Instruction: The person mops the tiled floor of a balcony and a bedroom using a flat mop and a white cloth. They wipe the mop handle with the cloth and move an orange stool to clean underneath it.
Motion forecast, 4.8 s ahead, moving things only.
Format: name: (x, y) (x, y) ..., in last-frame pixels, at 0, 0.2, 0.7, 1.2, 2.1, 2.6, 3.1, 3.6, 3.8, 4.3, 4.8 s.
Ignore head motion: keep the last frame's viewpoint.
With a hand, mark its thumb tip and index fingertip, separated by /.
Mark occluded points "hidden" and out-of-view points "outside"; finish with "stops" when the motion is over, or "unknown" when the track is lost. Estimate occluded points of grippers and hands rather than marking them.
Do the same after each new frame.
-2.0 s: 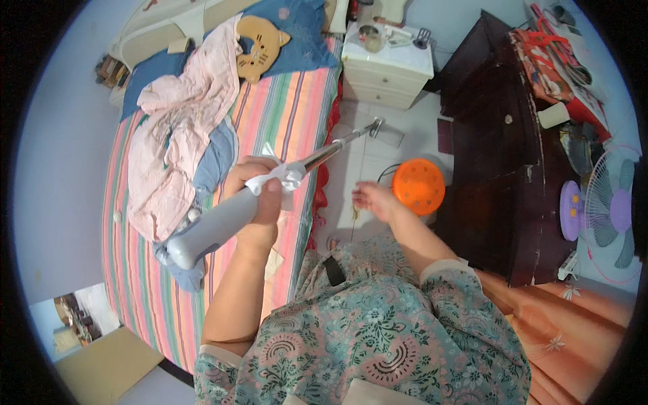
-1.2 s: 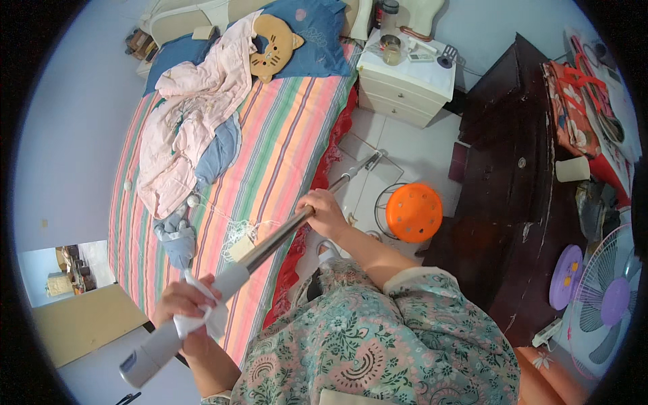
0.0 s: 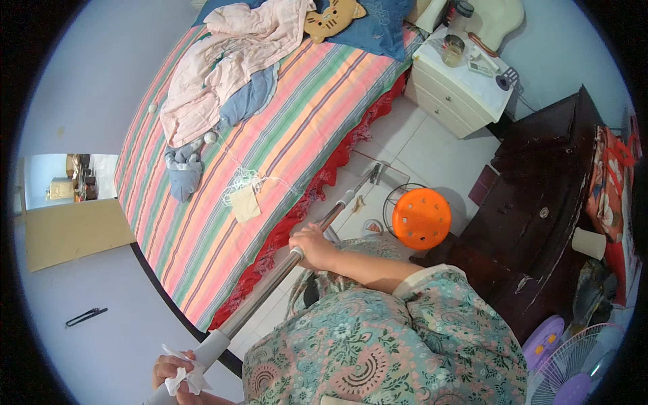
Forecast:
flat mop with metal pole: (289, 263) (292, 258) (261, 289) (236, 296) (226, 324) (247, 322) (270, 291) (243, 324) (264, 309) (281, 323) (252, 357)
white cloth: (186, 379) (189, 374) (185, 381) (169, 361) (164, 397) outside (185, 380) outside outside outside outside
left hand: (180, 379)/(177, 371) (188, 381)/(179, 368) (179, 379)/(177, 376) (166, 363)/(168, 359) (162, 399)/(159, 391) outside (178, 384)/(177, 371) outside outside/(183, 401) outside outside
right hand: (294, 258)/(296, 251) (297, 253)/(300, 248) (275, 284)/(275, 276) (260, 286)/(260, 280) (250, 312)/(247, 303) (264, 294)/(270, 288) (286, 264)/(292, 259) (265, 305)/(263, 294) (291, 290)/(285, 278) (321, 275)/(318, 274) (292, 320)/(291, 319)

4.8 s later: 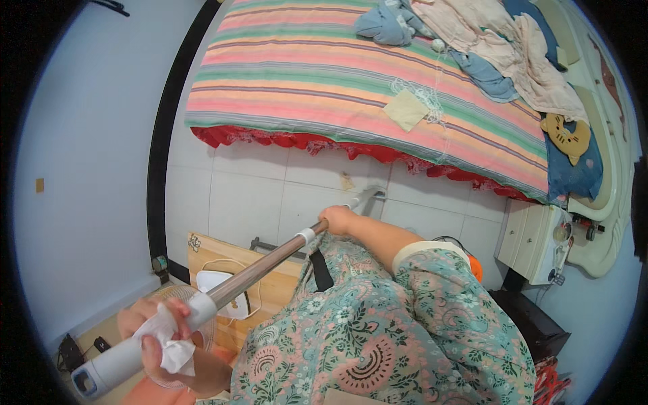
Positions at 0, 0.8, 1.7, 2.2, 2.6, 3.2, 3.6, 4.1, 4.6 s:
flat mop with metal pole: (302, 240) (340, 253) (307, 269) (270, 258) (284, 266) (476, 250) (534, 238) (498, 231) (463, 212)
white cloth: (170, 346) (232, 385) (201, 388) (184, 395) outside outside (595, 271) (550, 304) (539, 33)
left hand: (150, 342)/(152, 331) (218, 386)/(207, 378) (185, 395)/(178, 378) (167, 403)/(170, 386) outside outside (600, 287)/(593, 257) (556, 294)/(556, 277) (545, 40)/(547, 5)
right hand: (327, 231)/(325, 228) (359, 243)/(354, 241) (337, 244)/(336, 244) (305, 240)/(302, 239) (317, 243)/(313, 244) (445, 234)/(439, 228) (496, 228)/(497, 219) (460, 211)/(463, 209) (426, 195)/(427, 198)

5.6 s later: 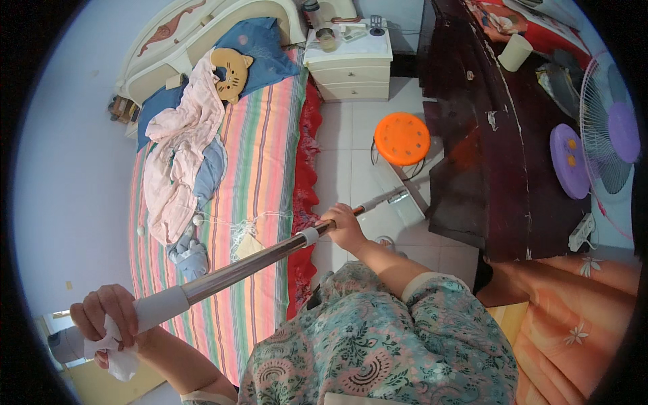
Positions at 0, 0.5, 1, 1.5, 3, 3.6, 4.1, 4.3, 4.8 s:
flat mop with metal pole: (304, 239) (296, 235) (365, 200) (348, 173) (293, 252) (264, 348) (277, 297) (284, 293) (279, 340)
white cloth: (114, 354) (130, 388) (219, 315) (213, 273) (196, 396) outside (224, 379) (228, 377) (150, 395)
left hand: (108, 356)/(98, 334) (122, 393)/(124, 393) (190, 332)/(200, 318) (175, 272)/(192, 275) outside/(165, 380) outside (225, 388)/(215, 376) (229, 384)/(217, 372) (143, 397)/(135, 380)
right hand: (323, 224)/(325, 222) (308, 221)/(309, 218) (371, 184)/(375, 186) (351, 166)/(355, 167) (309, 237)/(306, 225) (288, 314)/(293, 312) (302, 254)/(303, 247) (305, 255)/(308, 247) (293, 316)/(296, 312)

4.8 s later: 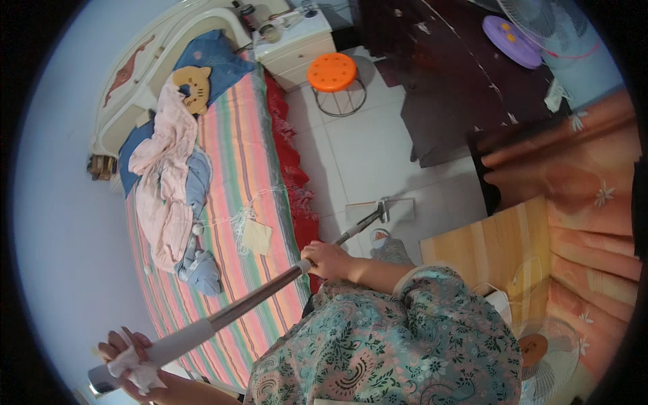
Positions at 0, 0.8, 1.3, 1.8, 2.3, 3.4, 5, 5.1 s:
flat mop with metal pole: (294, 273) (432, 102) (361, 78) (343, 55) (367, 38) (355, 35) (544, 185) (545, 195)
white cloth: (135, 368) (447, 2) (332, 86) (320, 55) (353, 39) (367, 41) (560, 185) (561, 198)
orange stool: (332, 74) (332, 74) (332, 74) (332, 74) (332, 74) (331, 69) outside outside
left hand: (124, 368)/(117, 346) (480, 22)/(424, 8) (329, 62)/(335, 49) (288, 53)/(314, 51) (292, 86)/(295, 88) (320, 81)/(321, 88) outside outside
right hand: (311, 266)/(312, 260) (413, 110)/(429, 85) (337, 86)/(335, 45) (323, 50)/(325, 41) (356, 38)/(357, 33) (367, 38)/(373, 39) (564, 180)/(564, 189) (569, 191)/(569, 206)

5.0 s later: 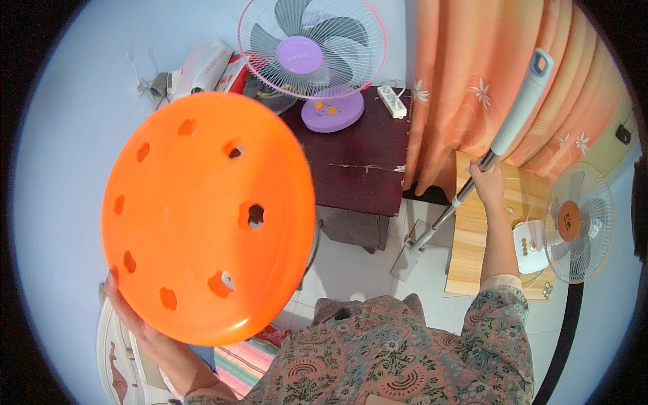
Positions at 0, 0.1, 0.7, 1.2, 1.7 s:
flat mop with metal pole: (470, 186) (477, 188) (499, 193) (459, 135) (428, 119)
white cloth: (476, 168) (484, 171) (513, 181) (459, 124) (440, 113)
orange stool: (209, 218) (245, 183) (328, 144) (342, 137) (339, 140)
left hand: (113, 270)/(124, 242) (137, 229)/(153, 202) (249, 155)/(264, 144) (283, 154)/(292, 145) (283, 152)/(288, 141)
right hand: (474, 163)/(480, 164) (483, 161)/(493, 166) (516, 163)/(520, 172) (458, 112)/(465, 113) (443, 99)/(437, 103)

